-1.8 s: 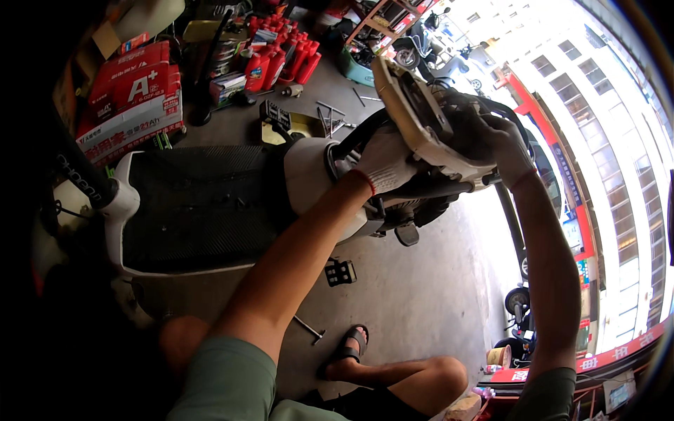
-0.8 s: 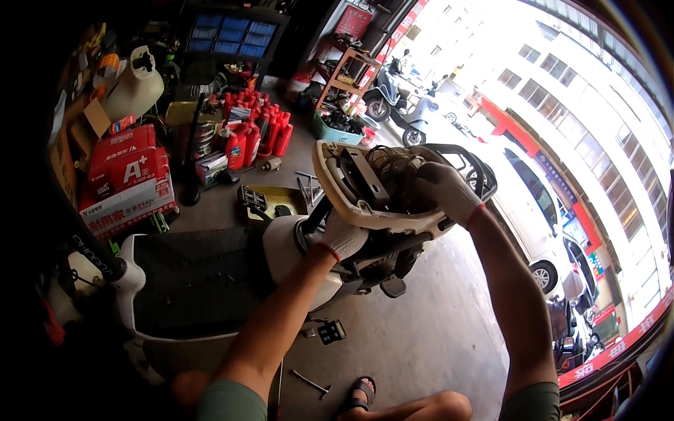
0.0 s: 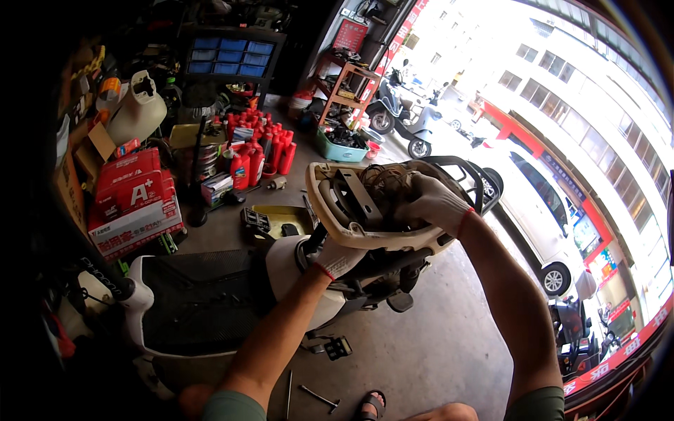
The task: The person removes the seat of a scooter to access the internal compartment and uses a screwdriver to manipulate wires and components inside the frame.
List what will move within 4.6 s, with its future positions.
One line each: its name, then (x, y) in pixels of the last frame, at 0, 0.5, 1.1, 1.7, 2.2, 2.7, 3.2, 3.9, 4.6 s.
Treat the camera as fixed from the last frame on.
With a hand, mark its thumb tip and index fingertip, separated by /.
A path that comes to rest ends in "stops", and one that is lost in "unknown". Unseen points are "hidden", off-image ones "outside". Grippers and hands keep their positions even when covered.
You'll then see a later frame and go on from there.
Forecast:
left hand: (367, 237)/(369, 217) (362, 235)/(366, 216) (338, 239)/(333, 233) (389, 210)/(385, 195) (400, 219)/(380, 183) (389, 211)/(377, 180) (384, 209)/(376, 188) (387, 196)/(379, 186) (388, 187)/(374, 176)
right hand: (401, 217)/(394, 191) (402, 215)/(396, 193) (398, 213)/(394, 198) (395, 192)/(386, 200) (389, 188)/(378, 184) (391, 189)/(383, 185) (399, 183)/(389, 185) (405, 185)/(396, 178) (407, 186)/(398, 184)

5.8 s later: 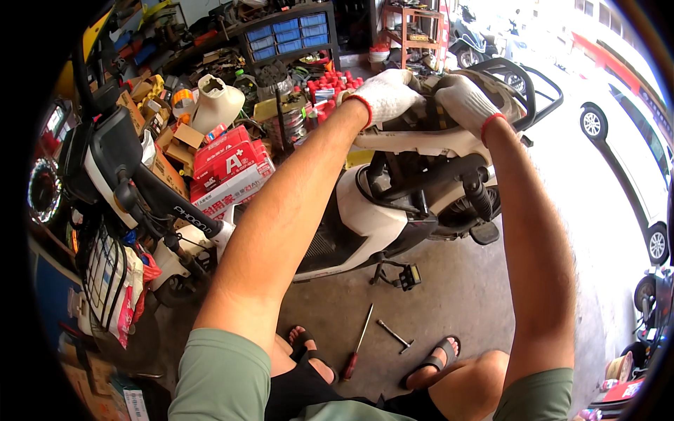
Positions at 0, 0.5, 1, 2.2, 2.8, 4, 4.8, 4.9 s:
left hand: (418, 101)/(413, 95) (422, 107)/(417, 96) (420, 116)/(418, 99) (427, 111)/(419, 95) stops
right hand: (440, 97)/(437, 99) (443, 98)/(438, 98) (442, 99)/(433, 95) (448, 96)/(442, 97) (459, 102)/(450, 103) (454, 99)/(443, 99) stops

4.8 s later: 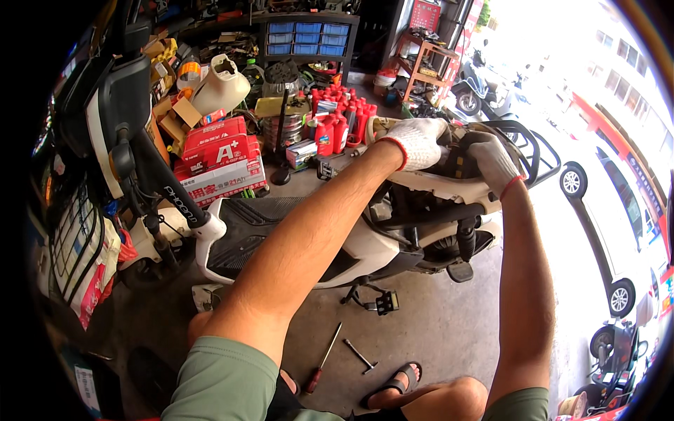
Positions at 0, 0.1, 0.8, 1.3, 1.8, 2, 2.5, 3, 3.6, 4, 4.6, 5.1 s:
left hand: (446, 151)/(440, 139) (446, 150)/(439, 140) (453, 149)/(444, 140) (449, 150)/(443, 141) (450, 158)/(440, 142) (455, 156)/(445, 143) (454, 164)/(447, 141) (450, 163)/(451, 142) (449, 165)/(450, 144) (448, 169)/(449, 147) (448, 163)/(450, 147) (452, 162)/(446, 142)
right hand: (468, 151)/(460, 148) (470, 149)/(460, 148) (485, 141)/(473, 130) (472, 155)/(459, 150) (465, 153)/(461, 142) (464, 156)/(458, 143) (461, 156)/(459, 146) (463, 161)/(455, 149) (463, 161)/(454, 153) (459, 159)/(453, 152) (459, 161)/(452, 156) (464, 160)/(461, 144)

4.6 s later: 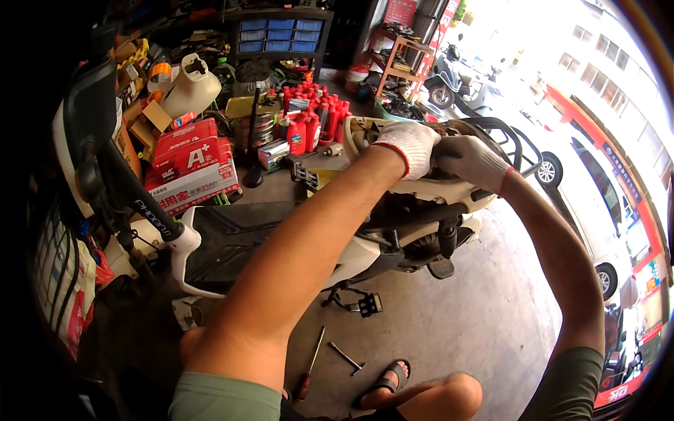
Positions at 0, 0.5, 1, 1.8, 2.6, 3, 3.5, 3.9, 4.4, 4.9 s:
left hand: (428, 162)/(429, 146) (432, 161)/(426, 141) (436, 165)/(432, 143) (437, 167)/(439, 150) (437, 168)/(432, 157) (430, 169)/(425, 161) (432, 151)/(430, 142) (429, 141)/(432, 134) stops
right hand: (440, 161)/(432, 155) (445, 160)/(442, 143) (441, 161)/(438, 141) (442, 169)/(439, 146) (441, 163)/(444, 151) (458, 162)/(454, 153) (457, 138)/(463, 129) (451, 158)/(447, 151) (470, 154)/(468, 152) (439, 142)/(456, 147)

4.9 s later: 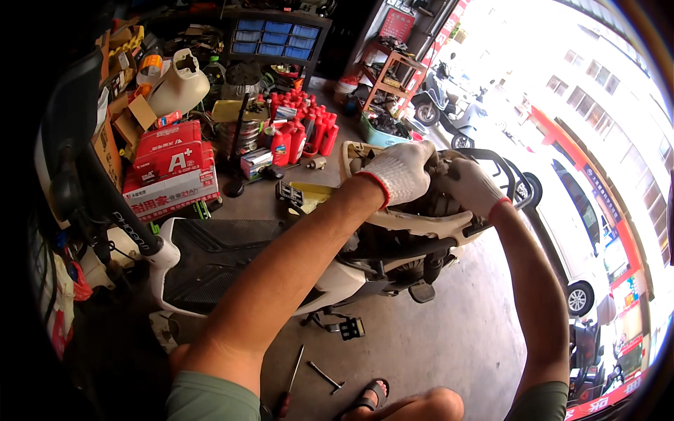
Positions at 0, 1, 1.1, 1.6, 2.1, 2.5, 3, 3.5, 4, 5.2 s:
bundle of wires with connectors: (438, 175) (428, 181) (427, 177) (421, 171) (414, 164) (409, 158) (429, 161) (434, 163) (439, 166) (398, 192)
left hand: (423, 170)/(429, 162) (424, 192)/(418, 177) (428, 189)/(421, 176) (441, 205)/(431, 184) (425, 197)/(420, 189) (368, 113)/(370, 107) (386, 222)/(382, 216) (388, 198)/(390, 193) (393, 205)/(392, 192) (358, 233)/(362, 223)
right hand: (434, 175)/(449, 179) (440, 201)/(451, 186) (435, 202)/(449, 186) (438, 176)/(450, 185) (451, 175)/(454, 173) (449, 173)/(454, 167) (460, 170)/(457, 159) (464, 174)/(460, 159) (458, 173)/(459, 163) (470, 196)/(463, 187)

